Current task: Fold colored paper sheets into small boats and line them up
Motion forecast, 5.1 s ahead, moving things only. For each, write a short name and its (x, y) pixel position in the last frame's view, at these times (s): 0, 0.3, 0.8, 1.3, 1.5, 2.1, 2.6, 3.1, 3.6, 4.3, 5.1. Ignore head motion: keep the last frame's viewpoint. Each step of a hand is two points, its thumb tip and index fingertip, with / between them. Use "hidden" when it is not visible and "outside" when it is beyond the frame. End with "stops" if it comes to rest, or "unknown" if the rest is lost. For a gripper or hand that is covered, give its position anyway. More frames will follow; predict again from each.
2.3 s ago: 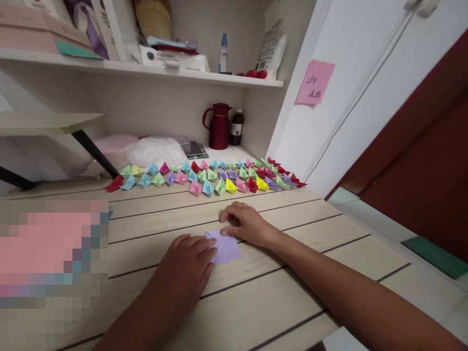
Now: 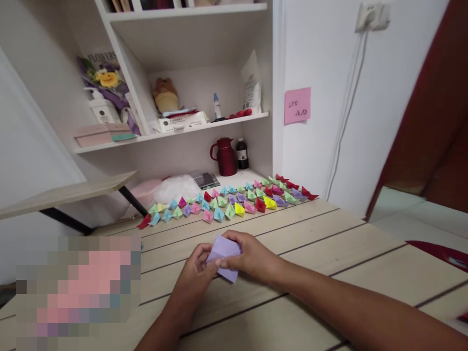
purple folded paper: (224, 256) (226, 258) (213, 248) (220, 255) (222, 260) (216, 274) (221, 267) (226, 265) (225, 264) (227, 267) (230, 267)
left hand: (225, 258)/(221, 253) (228, 259)/(223, 261) (211, 251)/(211, 252) (222, 264)/(221, 264) (218, 267)/(221, 268) (204, 269)/(215, 270) (217, 285)/(220, 271) (220, 266)/(216, 273) (218, 270)/(219, 256) (217, 272)/(231, 263) (218, 270)/(226, 260)
right hand: (219, 268)/(219, 251) (227, 270)/(218, 253) (219, 269)/(228, 256) (222, 265)/(228, 259) (225, 261)/(228, 262) (231, 276)/(223, 277) (237, 270)/(231, 267) (229, 264)/(233, 262) (228, 266)/(235, 258) (235, 265)/(242, 256) (235, 279)/(225, 263)

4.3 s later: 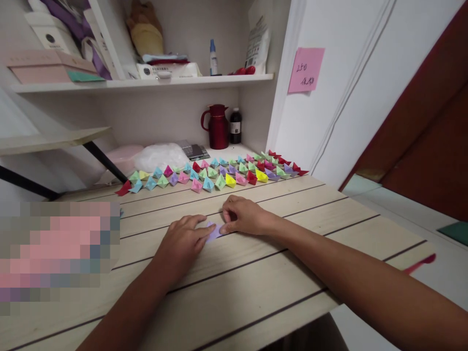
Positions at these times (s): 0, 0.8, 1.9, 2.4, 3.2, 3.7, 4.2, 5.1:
purple folded paper: (214, 232) (217, 232) (206, 235) (203, 231) (207, 218) (212, 225) (211, 225) (214, 228)
left hand: (203, 237)/(218, 229) (205, 235)/(213, 226) (210, 245)/(210, 222) (210, 242)/(209, 221) (202, 217)/(203, 223) (206, 221)/(208, 226) (198, 225)/(198, 225) (203, 228)/(204, 225)
right hand: (222, 231)/(230, 223) (222, 242)/(212, 228) (213, 234)/(210, 230) (210, 228)/(208, 227) (209, 217)/(209, 214) (212, 229)/(212, 221) (211, 225)/(214, 219) (217, 221)/(217, 219)

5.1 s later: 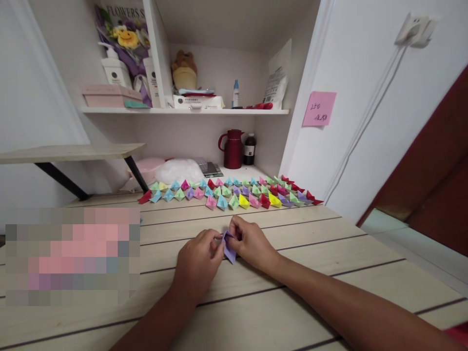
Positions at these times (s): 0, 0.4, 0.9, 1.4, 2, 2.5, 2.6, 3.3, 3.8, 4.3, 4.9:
purple folded paper: (229, 247) (225, 254) (225, 260) (225, 259) (229, 261) (230, 260) (229, 259) (230, 258) (230, 260) (227, 256) (226, 257)
left hand: (219, 245)/(219, 242) (214, 249)/(217, 252) (210, 257)/(219, 258) (212, 276)/(217, 264) (219, 271)/(225, 266) (221, 269)/(227, 263) (221, 263)/(226, 263) (223, 261)/(229, 264) (220, 258)/(221, 263) (209, 266)/(214, 260) (199, 268)/(221, 258)
right hand: (232, 240)/(233, 238) (228, 250)/(228, 245) (234, 264)/(229, 255) (235, 257)/(230, 258) (239, 273)/(231, 258) (239, 271)/(231, 258) (238, 268)/(231, 257) (239, 266)/(233, 256) (230, 248)/(230, 251) stops

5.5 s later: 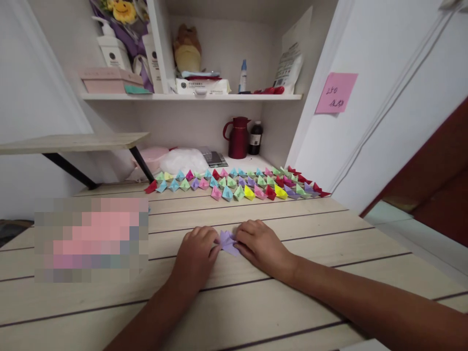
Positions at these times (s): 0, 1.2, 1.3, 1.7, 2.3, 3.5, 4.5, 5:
left hand: (217, 247)/(220, 244) (225, 247)/(231, 246) (225, 247)/(230, 247) (225, 247)/(229, 246) (223, 242)/(226, 247) (221, 240)/(221, 242) (212, 255)/(230, 242) (204, 262)/(213, 247)
right hand: (235, 245)/(235, 244) (238, 241)/(238, 243) (239, 241)/(236, 241) (240, 242)/(233, 243) (238, 238)/(240, 239) (239, 237)/(234, 234) (250, 261)/(238, 243) (236, 246)/(242, 246)

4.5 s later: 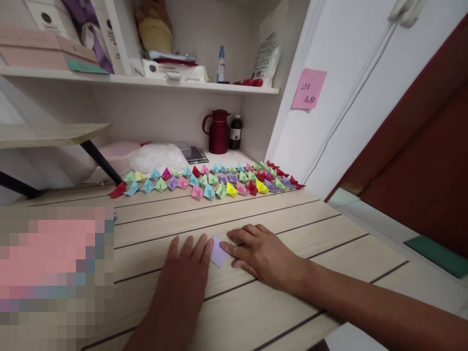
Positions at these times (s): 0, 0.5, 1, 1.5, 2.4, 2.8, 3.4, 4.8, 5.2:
purple folded paper: (219, 252) (217, 251) (222, 257) (218, 231) (206, 231) (213, 226) (217, 235) (208, 242) (208, 241)
left hand: (193, 265)/(213, 245) (184, 274)/(195, 254) (185, 227)/(192, 223) (219, 246)/(214, 236) (194, 234)/(190, 220) (195, 239)/(198, 232) (201, 241)/(208, 235) (196, 248)/(204, 248) (198, 247)/(204, 248)
right hand: (235, 265)/(222, 247) (220, 250)/(226, 249) (224, 254)/(220, 248) (216, 228)/(224, 225) (213, 240)/(220, 234) (219, 228)/(222, 230) (219, 235)/(218, 240) (209, 246)/(214, 244) (211, 242)/(215, 242)

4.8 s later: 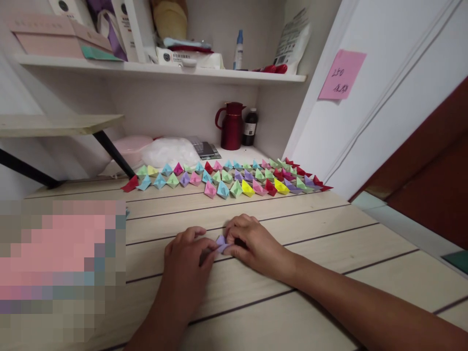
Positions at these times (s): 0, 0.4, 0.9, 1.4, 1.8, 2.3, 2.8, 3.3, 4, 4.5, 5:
purple folded paper: (222, 245) (223, 243) (223, 244) (224, 247) (227, 243) (221, 241) (218, 243) (216, 239) (220, 235) (224, 235) (230, 234)
left hand: (209, 251)/(218, 251) (211, 249)/(218, 251) (213, 241)/(216, 250) (214, 241)/(213, 248) (212, 243)/(212, 246) (213, 242)/(212, 242) (198, 242)/(218, 231) (183, 279)/(208, 251) (213, 233)/(218, 228) (219, 240)/(229, 230) (221, 235)/(221, 227)
right hand: (224, 249)/(229, 248) (226, 246)/(231, 245) (223, 238)/(229, 243) (219, 235)/(227, 240) (233, 227)/(234, 242) (228, 245)/(222, 250) (231, 266)/(228, 267) (231, 258)/(219, 251) (229, 243)/(222, 240) (226, 236)/(234, 234) (238, 238)/(229, 226)

